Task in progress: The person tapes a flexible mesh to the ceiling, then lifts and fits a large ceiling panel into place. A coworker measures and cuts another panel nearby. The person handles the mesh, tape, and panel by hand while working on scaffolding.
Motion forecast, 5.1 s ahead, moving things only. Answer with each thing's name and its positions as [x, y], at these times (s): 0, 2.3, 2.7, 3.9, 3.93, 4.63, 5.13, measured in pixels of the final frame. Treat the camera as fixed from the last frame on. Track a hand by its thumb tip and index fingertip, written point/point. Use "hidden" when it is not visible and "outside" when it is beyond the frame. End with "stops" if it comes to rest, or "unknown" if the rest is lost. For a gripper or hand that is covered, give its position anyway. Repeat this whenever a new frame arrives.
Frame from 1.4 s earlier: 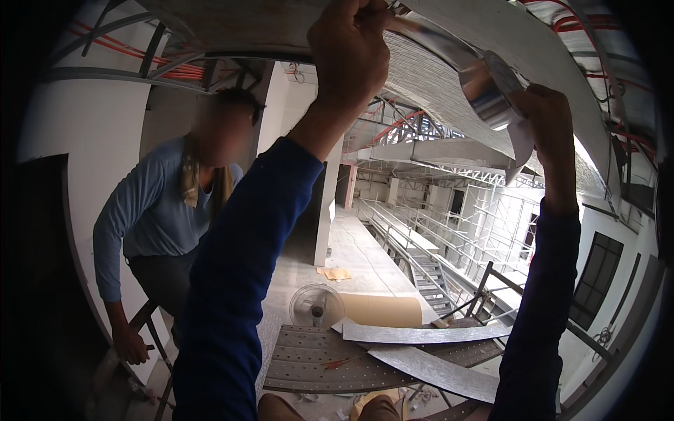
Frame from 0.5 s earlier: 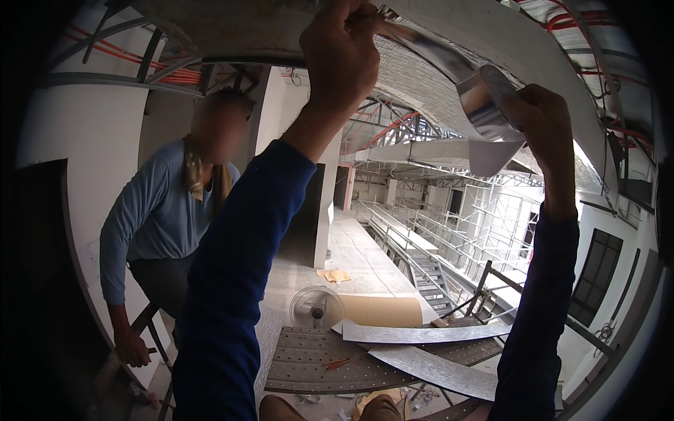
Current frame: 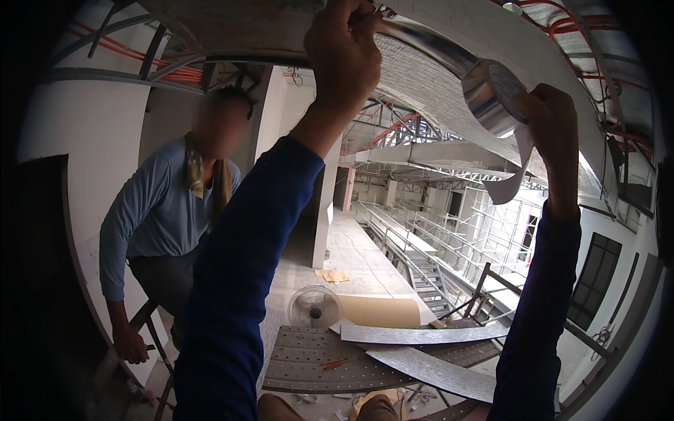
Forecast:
roll of silver foil tape: [494, 98] [496, 95] [495, 94] [498, 109] [499, 111] [499, 112] [505, 107]
left hand: [373, 15]/[370, 15] [390, 26]/[359, 1] [413, 50]/[381, 53] [478, 74]/[488, 81] [478, 75]/[487, 81] [467, 77]/[481, 76] [478, 71]/[480, 81]
right hand: [523, 100]/[526, 104] [524, 96]/[525, 97] [522, 96]/[521, 92] [516, 114]/[524, 114] [515, 112]/[524, 112] [508, 106]/[514, 102] [521, 96]/[531, 115]

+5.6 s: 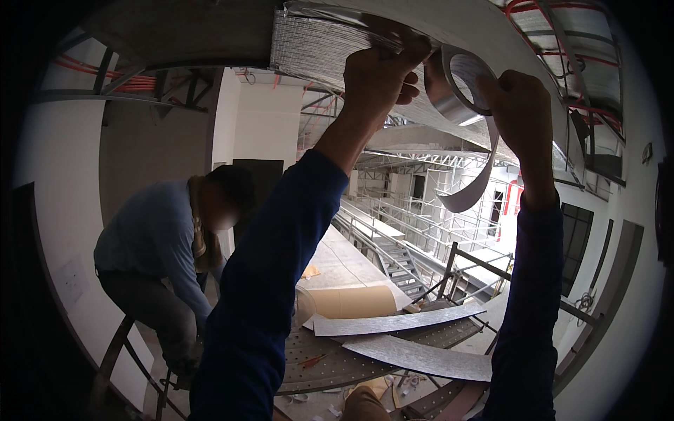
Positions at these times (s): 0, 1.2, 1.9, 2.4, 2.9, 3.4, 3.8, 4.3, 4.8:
roll of silver foil tape: [460, 84] [473, 89] [478, 95] [486, 101] stops
left hand: [428, 50]/[414, 63] [438, 49]/[422, 70] [443, 53]/[426, 73] [450, 64]/[429, 80] [453, 66]/[433, 75] [458, 64]/[438, 78] [446, 67]/[436, 67] [372, 17]/[355, 55] [292, 6]/[286, 42]
right hand: [485, 79]/[497, 97] [499, 102]/[504, 107] [506, 107]/[510, 116] [510, 120]/[514, 133] [508, 119]/[503, 122] [507, 117]/[499, 121] stops

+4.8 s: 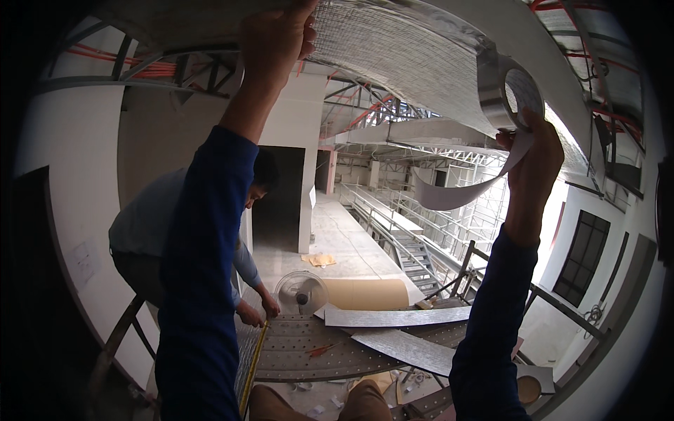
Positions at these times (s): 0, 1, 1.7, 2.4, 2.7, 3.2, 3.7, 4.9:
roll of silver foil tape: [511, 95] [512, 95] [521, 103] stops
left hand: outside/[306, 27] [488, 53]/[471, 76] [491, 47]/[466, 81] [439, 22]/[425, 57] [373, 0]/[358, 34] outside/[311, 18] outside/[301, 17] [487, 47]/[458, 73]
right hand: [530, 110]/[522, 116] [530, 111]/[520, 117] [537, 120]/[524, 118] [513, 131]/[527, 112] [535, 124]/[527, 118] [538, 123]/[527, 118] [538, 121]/[525, 118] [534, 118]/[526, 119]

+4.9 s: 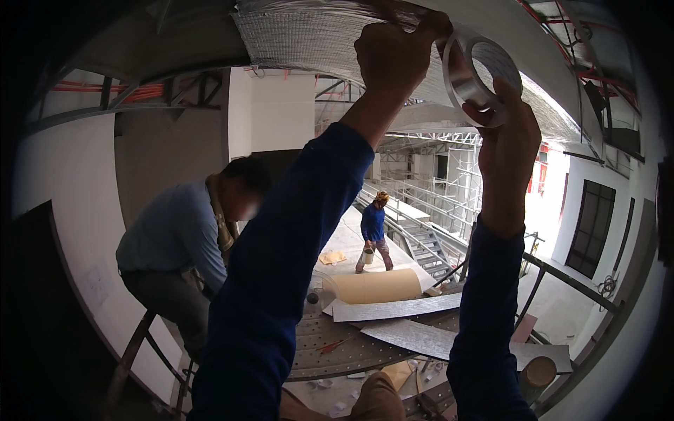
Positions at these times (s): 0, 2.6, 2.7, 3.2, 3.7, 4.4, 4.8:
left hand: [439, 20]/[414, 53] [317, 249]/[311, 243] [303, 224]/[294, 209] [267, 19]/outside outside outside outside
right hand: [500, 85]/[495, 88] [430, 393]/[445, 386] [435, 345]/[446, 336] [428, 33]/[444, 10] outside outside outside

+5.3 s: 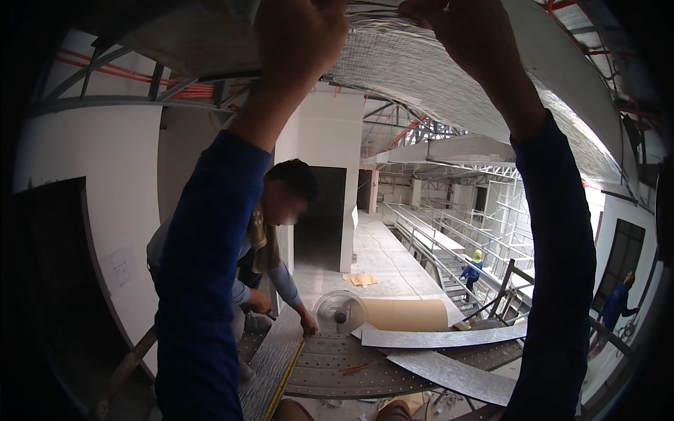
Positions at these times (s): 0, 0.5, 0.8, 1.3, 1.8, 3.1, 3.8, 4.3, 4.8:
left hand: outside [400, 25]/outside [440, 21]/[437, 11] [447, 14]/[433, 12] [442, 9]/[434, 6] [372, 30]/outside [404, 42]/[420, 11] [342, 25]/outside [355, 22]/outside
right hand: [413, 7]/[434, 10] [495, 58]/[499, 43] [511, 54]/[512, 47] [516, 49]/[520, 53] [514, 45]/[519, 46] [427, 60]/[428, 20] [448, 53]/[439, 20] [515, 69]/[509, 45] [497, 61]/[490, 41]

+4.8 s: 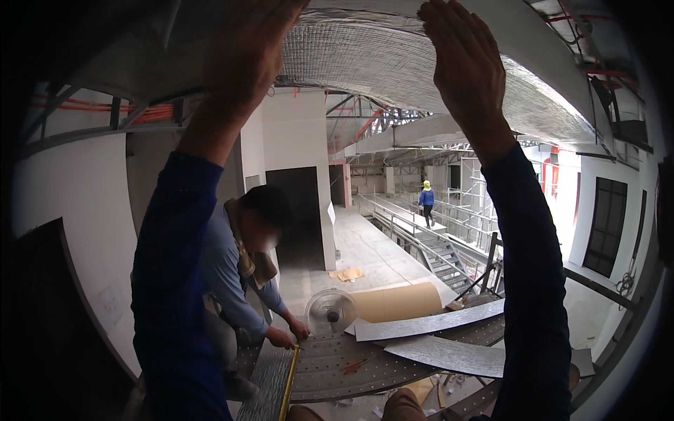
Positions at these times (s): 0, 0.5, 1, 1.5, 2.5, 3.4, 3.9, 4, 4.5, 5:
left hand: [284, 19]/outside [337, 14]/outside [280, 8]/outside [290, 16]/outside [396, 346]/[398, 331] [387, 405]/[384, 404] [385, 408]/[382, 407] stops
right hand: [442, 34]/[432, 14] [353, 13]/outside [410, 18]/[412, 5] [432, 26]/[440, 6] [502, 72]/[524, 41] [412, 23]/outside [296, 14]/outside [291, 13]/outside [360, 8]/outside [297, 6]/outside

